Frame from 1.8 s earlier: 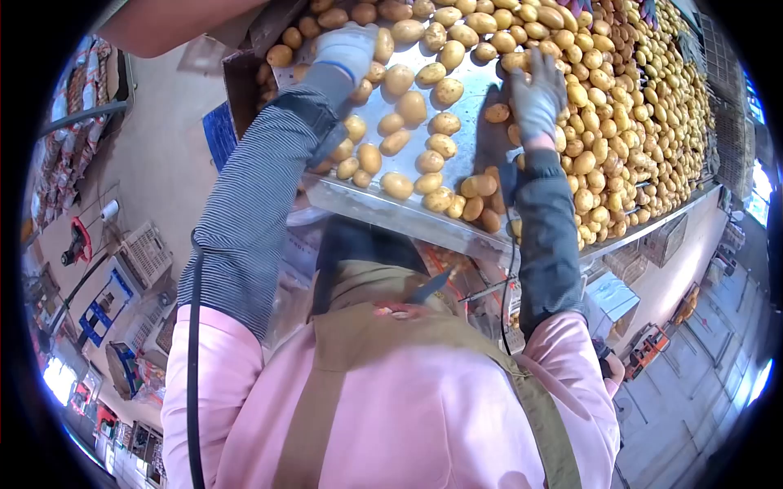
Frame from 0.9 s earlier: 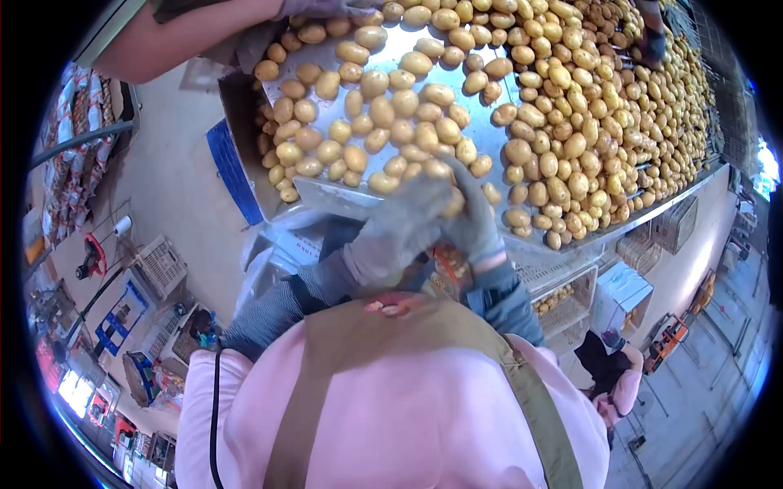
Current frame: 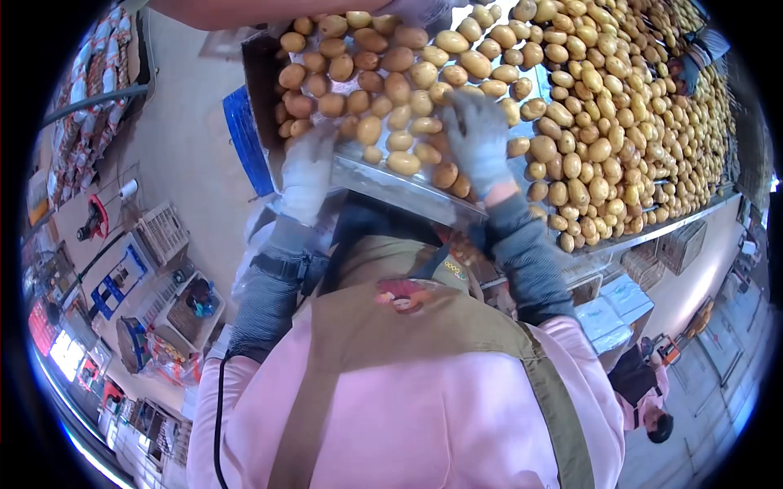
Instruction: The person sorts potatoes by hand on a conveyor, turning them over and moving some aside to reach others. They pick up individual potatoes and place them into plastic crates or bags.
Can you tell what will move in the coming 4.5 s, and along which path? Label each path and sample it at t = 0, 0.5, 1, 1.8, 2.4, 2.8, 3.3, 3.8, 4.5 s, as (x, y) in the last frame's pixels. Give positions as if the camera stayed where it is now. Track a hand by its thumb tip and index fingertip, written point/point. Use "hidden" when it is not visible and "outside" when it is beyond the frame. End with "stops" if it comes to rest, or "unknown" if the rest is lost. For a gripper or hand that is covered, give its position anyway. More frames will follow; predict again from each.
oval yellow potato: hidden (332, 126) (316, 132) (351, 159) (322, 150) (407, 137) (512, 316) hidden hidden
left hand: (333, 141)/(331, 125) (324, 110)/(343, 123) (300, 118)/(327, 116) (360, 137)/(365, 128) (322, 103)/(339, 115) (424, 142)/(420, 126) (518, 98)/(526, 89) (482, 72)/(492, 68) (488, 128)/(497, 126)
right hand: (443, 113)/(449, 97) (444, 163)/(446, 131) (375, 133)/(373, 129) (377, 138)/(368, 103) (550, 86)/(568, 72) (477, 186)/(500, 156) (522, 304)/(514, 295) (513, 159)/(515, 137) (534, 184)/(532, 152)

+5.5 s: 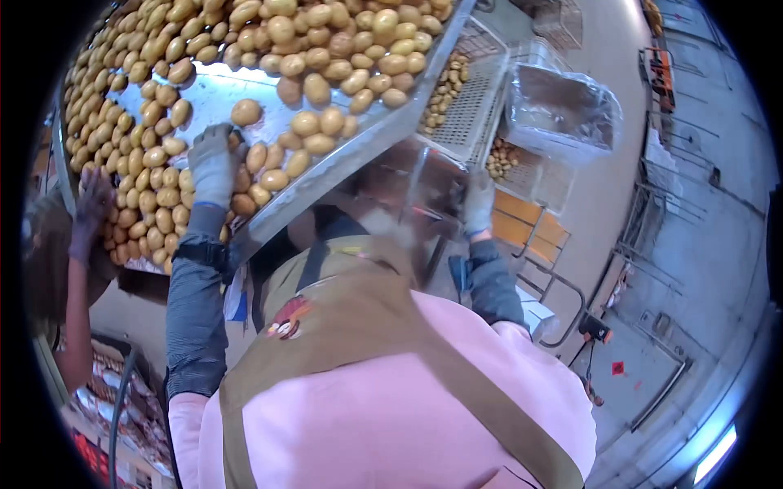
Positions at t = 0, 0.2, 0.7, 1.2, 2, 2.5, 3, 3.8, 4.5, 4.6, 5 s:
small yellow potato: (232, 142) (206, 151) hidden hidden hidden hidden hidden hidden hidden hidden hidden
handful of yellow potatoes: hidden hidden hidden hidden hidden hidden hidden hidden hidden (268, 173) (313, 172)
left hand: (242, 144)/(230, 131) (215, 144)/(203, 134) (170, 290)/(167, 281) (146, 268)/(145, 266) (166, 272)/(152, 275) (171, 273)/(156, 270) (170, 283)/(159, 279) (191, 256)/(183, 246) (190, 182)/(176, 172) (210, 188)/(192, 176) (201, 146)/(201, 110)
right hand: (463, 178)/(464, 171) (520, 163)/(525, 157) (190, 151)/(180, 109) (163, 269)/(138, 253) (151, 253)/(131, 248) (200, 239)/(181, 230) (250, 172)/(235, 145) (174, 148)/(153, 133) (225, 157)/(218, 145) (244, 168)/(244, 162) (310, 154)/(295, 159)

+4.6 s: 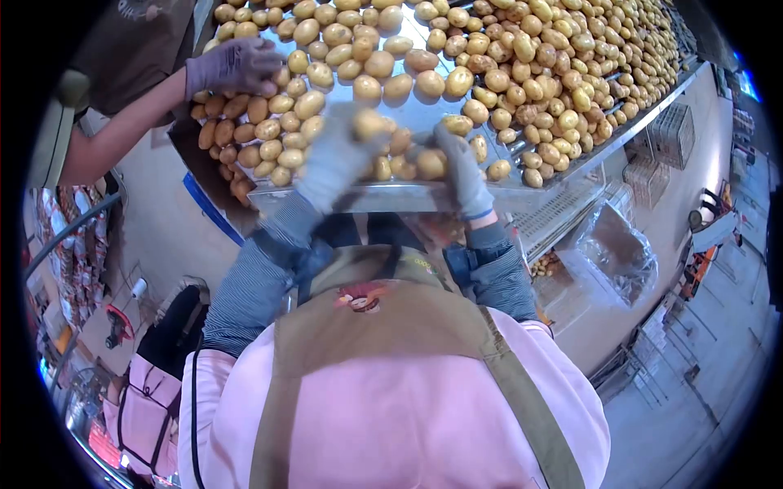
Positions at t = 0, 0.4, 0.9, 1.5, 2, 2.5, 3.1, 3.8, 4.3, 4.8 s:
white cardboard box with plastic liner: (611, 254) (611, 254) (611, 254) (611, 254) (611, 254) (611, 254) (652, 272) (643, 236) stops
handful of yellow potatoes: (431, 164) (470, 194) (462, 183) (512, 186) (594, 253) (615, 251) hidden hidden hidden hidden
left hand: (385, 135)/(371, 107) (378, 88)/(403, 61) (449, 167)/(454, 134) (502, 113)/(502, 99) (585, 153)/(598, 139) (598, 177)/(615, 175) (600, 178)/(612, 176) (597, 178)/(608, 177) (597, 181)/(600, 179) (351, 206)/(364, 197)
right hand: (422, 145)/(416, 137) (488, 183)/(466, 174) (462, 176)/(469, 155) (530, 183)/(525, 163) (606, 260)/(595, 253) (595, 242)/(595, 243) (660, 288)/(660, 292) (647, 226)/(647, 228) (654, 186)/(663, 182) (471, 47)/(490, 20)

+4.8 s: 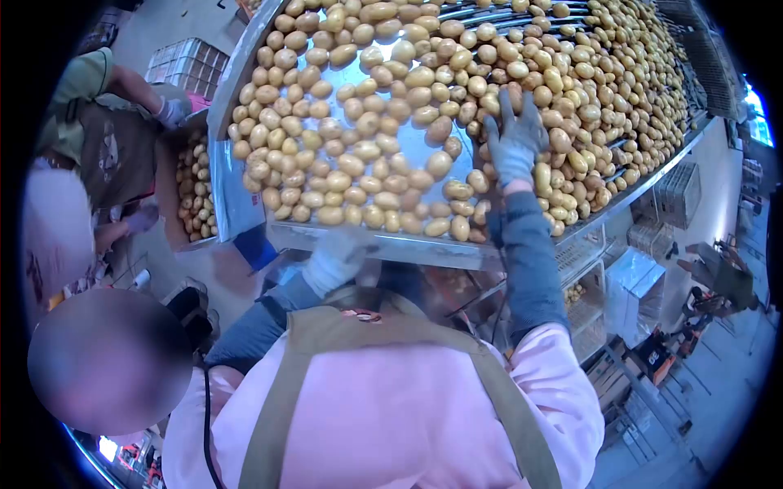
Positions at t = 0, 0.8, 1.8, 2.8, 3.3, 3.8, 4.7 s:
white cardboard box with plastic liner: hidden (286, 320) (247, 202) (229, 182) stops
left hand: (361, 251)/(374, 246) (300, 295)/(306, 303) (272, 268)/(274, 261) (415, 165)/(421, 145) (495, 156)/(499, 140) (500, 156)/(508, 154) (558, 255)/(560, 246)
right hand: (485, 118)/(504, 93) (435, 168)/(439, 152) (428, 138)/(435, 130) (449, 203)/(454, 188) (547, 176)/(558, 158) (609, 209)/(622, 201) (553, 270)/(537, 244)

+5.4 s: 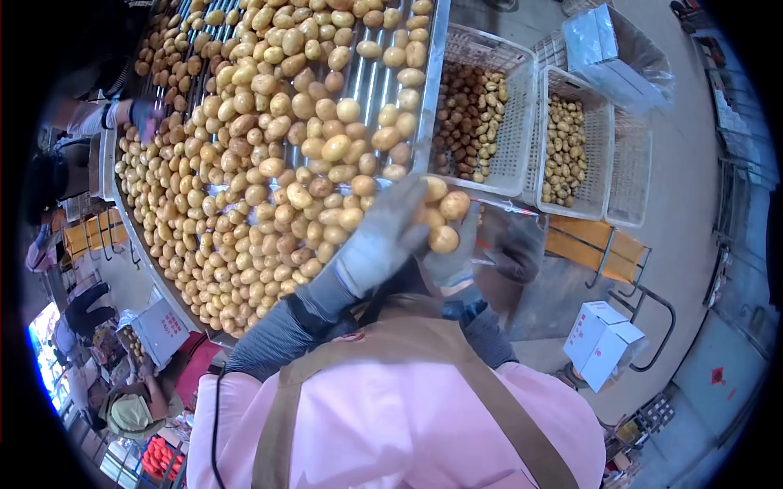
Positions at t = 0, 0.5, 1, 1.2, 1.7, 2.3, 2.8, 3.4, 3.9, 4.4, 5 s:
handful of yellow potatoes: (440, 213) (677, 103) hidden hidden hidden hidden hidden hidden hidden hidden hidden
round yellow potato: hidden (379, 138) (439, 238) (624, 118) hidden hidden hidden hidden hidden hidden hidden
left hand: (422, 216)/(418, 178) (385, 150)/(385, 122) (425, 232)/(422, 188) (327, 242)/(318, 212) (262, 333)/(248, 325) (221, 341)/(222, 330) (229, 345)/(220, 339) (263, 284)/(243, 272) (236, 343)/(228, 339) (212, 335)/(204, 330) (183, 274)/(185, 270)
right hand: (463, 199)/(438, 190) (681, 102)/(673, 99) (458, 202)/(453, 191) (650, 121)/(641, 109) (371, 158)/(373, 132) (201, 271)/(191, 259) (243, 257)/(238, 252) (451, 234)/(451, 222) (236, 274)/(217, 267) (237, 256)/(220, 257) (229, 244)/(224, 220)

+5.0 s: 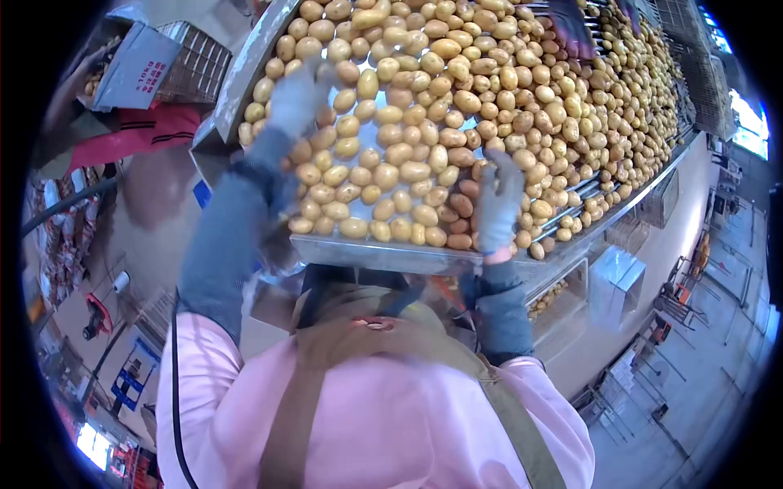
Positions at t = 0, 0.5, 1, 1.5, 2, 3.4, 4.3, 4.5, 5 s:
handful of small potatoes: hidden (429, 179) (421, 200) (522, 303) (490, 312) hidden hidden hidden hidden
handful of small potatoes: hidden hidden hidden hidden hidden hidden (485, 195) (485, 187) (481, 226)
left hand: (342, 84)/(335, 78) (417, 118)/(416, 96) (430, 83)/(429, 70) (446, 100)/(450, 80) (495, 298)/(509, 286) (467, 111)/(482, 95) (483, 181)/(490, 160) (461, 91)/(464, 84) (474, 207)/(472, 202)
right hand: (473, 171)/(486, 150) (419, 173)/(425, 137) (411, 212)/(412, 174) (534, 302)/(529, 282) (501, 305)/(506, 287) (478, 124)/(485, 120) (453, 191)/(474, 168) (450, 175)/(467, 154) (462, 218)/(487, 191)

